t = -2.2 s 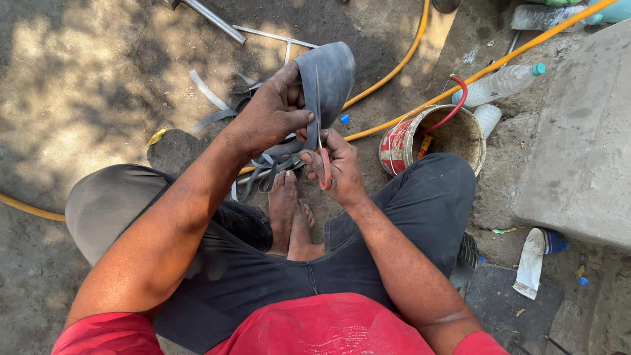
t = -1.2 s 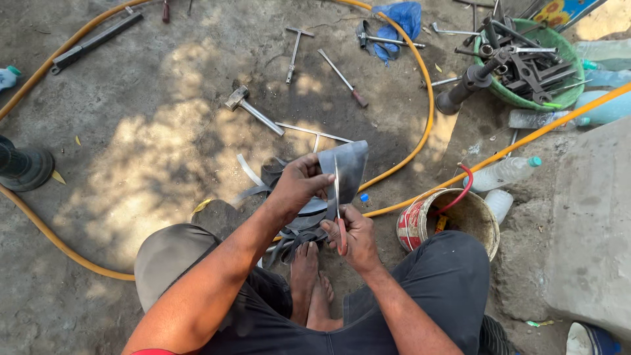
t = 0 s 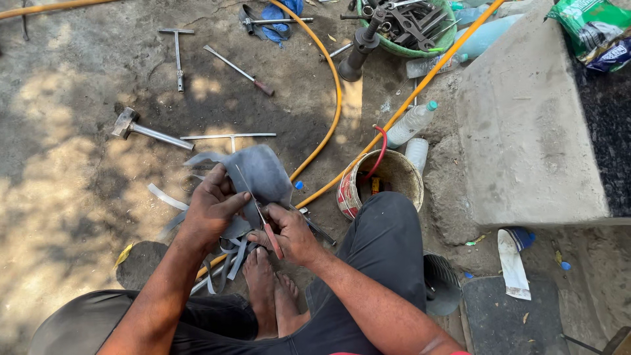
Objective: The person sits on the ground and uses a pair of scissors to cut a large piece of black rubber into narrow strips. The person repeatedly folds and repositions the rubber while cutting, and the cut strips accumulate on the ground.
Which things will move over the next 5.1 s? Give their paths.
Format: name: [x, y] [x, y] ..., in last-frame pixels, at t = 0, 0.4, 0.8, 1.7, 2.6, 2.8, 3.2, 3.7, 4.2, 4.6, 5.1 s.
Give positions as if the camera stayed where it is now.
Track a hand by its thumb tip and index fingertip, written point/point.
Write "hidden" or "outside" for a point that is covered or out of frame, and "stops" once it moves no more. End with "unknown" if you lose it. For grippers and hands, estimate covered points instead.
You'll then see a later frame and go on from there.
large piece of black rubber: [259, 175] [259, 171] [257, 171] [254, 175] [257, 172] [252, 167] [249, 181] [254, 174] [248, 174] [241, 167] [245, 172]
left hand: [249, 194]/[247, 168] [248, 190]/[245, 174] [248, 193]/[245, 167] [247, 196]/[242, 163] [253, 203]/[249, 160] [245, 199]/[243, 163] [243, 198]/[239, 175] [240, 190]/[245, 189] [243, 190]/[249, 195] [238, 189]/[244, 201] [229, 184]/[232, 195]

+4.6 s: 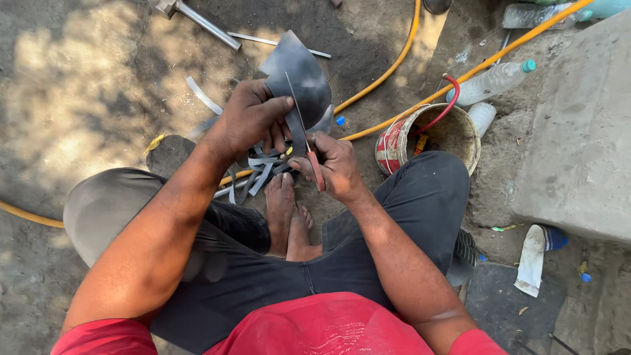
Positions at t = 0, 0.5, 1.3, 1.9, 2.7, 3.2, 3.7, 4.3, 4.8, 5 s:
red-handled scissors: [309, 146] [307, 148] [311, 148] [320, 143] [347, 119] [312, 151] stops
large piece of black rubber: [299, 81] [302, 88] [308, 105] [325, 113] [320, 113] [287, 69] [298, 87] [306, 95] [311, 93] [297, 74]
left hand: [291, 105]/[293, 120] [283, 96]/[283, 111] [297, 116]/[302, 116] [310, 124]/[307, 113] [317, 130]/[313, 129] [284, 87]/[290, 66] [293, 105]/[294, 68] [298, 103]/[301, 78] [303, 111]/[301, 67] [303, 111]/[296, 60]
right hand: [293, 166]/[302, 153] [290, 167]/[296, 150] [293, 167]/[301, 155] [308, 163]/[306, 150] [327, 131]/[325, 127] [292, 162]/[296, 149] [286, 162]/[301, 151] [289, 159]/[296, 149] stops

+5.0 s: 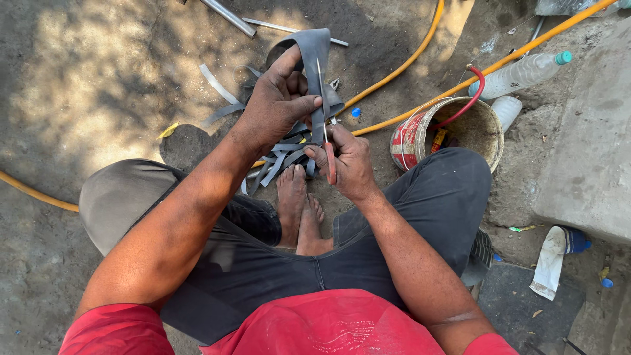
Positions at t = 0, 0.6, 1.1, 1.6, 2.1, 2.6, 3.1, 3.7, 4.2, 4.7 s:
large piece of black rubber: [314, 61] [317, 68] [324, 77] [320, 69] [309, 61] [320, 67] [317, 70] [303, 56] [309, 60] [314, 62]
left hand: [318, 100]/[313, 45] [319, 107]/[312, 48] [319, 106]/[319, 54] [318, 105]/[314, 47] [312, 101]/[309, 43] [320, 111]/[319, 50] [316, 100]/[314, 52] [299, 89]/[288, 25] [311, 99]/[305, 39] [314, 104]/[307, 44]
right hand: [304, 151]/[312, 138] [303, 155]/[311, 139] [305, 157]/[317, 137] [303, 155]/[309, 128] [302, 157]/[309, 148] [306, 154]/[312, 138] [304, 152]/[314, 142] [302, 159]/[305, 150] [303, 155]/[310, 149] [307, 156]/[309, 141]

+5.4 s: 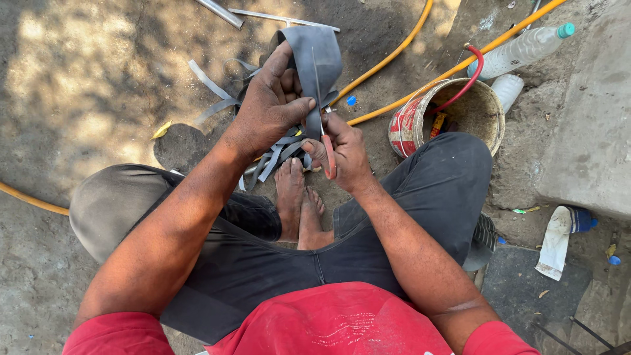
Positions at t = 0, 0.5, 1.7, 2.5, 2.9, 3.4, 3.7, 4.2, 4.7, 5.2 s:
red-handled scissors: [323, 131] [317, 130] [321, 130] [318, 130] [316, 130] [313, 131] [312, 129] [311, 132] [320, 126] [311, 132]
large piece of black rubber: [317, 62] [307, 64] [311, 61] [310, 62] [312, 68] [301, 60] [304, 66] [295, 60] [316, 68] [302, 69]
left hand: [309, 104]/[301, 38] [303, 89]/[298, 40] [304, 97]/[299, 34] [302, 91]/[297, 36] [305, 105]/[298, 42] [299, 91]/[298, 46] [304, 103]/[306, 52] [296, 88]/[294, 42] [309, 106]/[310, 57] [298, 98]/[301, 55]
right hand: [303, 144]/[307, 128] [297, 146]/[303, 135] [301, 143]/[308, 136] [296, 147]/[304, 125] [293, 146]/[308, 129] [292, 146]/[302, 128] [293, 146]/[301, 125] [291, 150]/[298, 127] [297, 136]/[308, 126] [291, 150]/[297, 131]

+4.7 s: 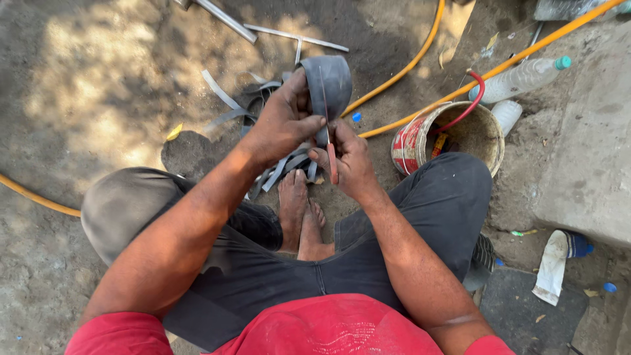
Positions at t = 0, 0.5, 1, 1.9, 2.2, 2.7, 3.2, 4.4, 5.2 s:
red-handled scissors: [329, 140] [320, 146] [324, 142] [316, 148] [323, 149] [326, 148] [327, 147] [338, 150] [333, 144]
large piece of black rubber: [328, 86] [315, 86] [320, 93] [316, 84] [322, 81] [326, 89] [329, 81] [336, 87] [331, 84]
left hand: [320, 121]/[323, 75] [311, 113]/[315, 73] [312, 103]/[314, 71] [302, 92]/[310, 59] [313, 108]/[314, 58] [317, 109]/[322, 68] [317, 112]/[313, 55] [333, 118]/[328, 80] [326, 121]/[332, 82]
right hand: [307, 149]/[317, 140] [300, 162]/[306, 143] [306, 157]/[316, 152] [299, 162]/[308, 149] [304, 162]/[312, 145] [307, 159]/[313, 147] [308, 159]/[315, 147] [318, 154]/[322, 142] [316, 151]/[320, 142]

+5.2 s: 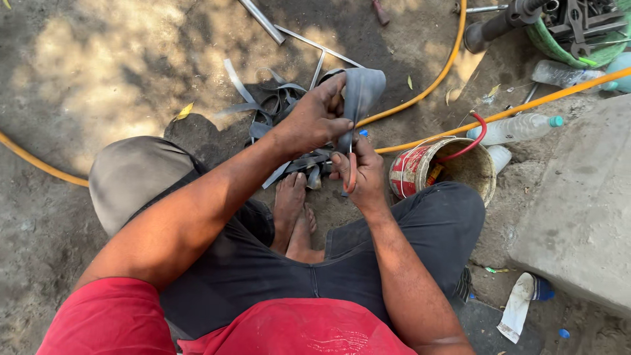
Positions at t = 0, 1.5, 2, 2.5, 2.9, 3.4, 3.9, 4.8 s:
large piece of black rubber: [362, 95] [362, 85] [350, 80] [363, 87] [364, 86] [365, 85] [365, 90] [356, 89]
left hand: [350, 127]/[363, 93] [350, 122]/[357, 68] [340, 112]/[344, 80] [358, 119]/[359, 79] [363, 112]/[366, 71] [358, 106]/[360, 90] [355, 113]/[363, 80] [348, 109]/[354, 73]

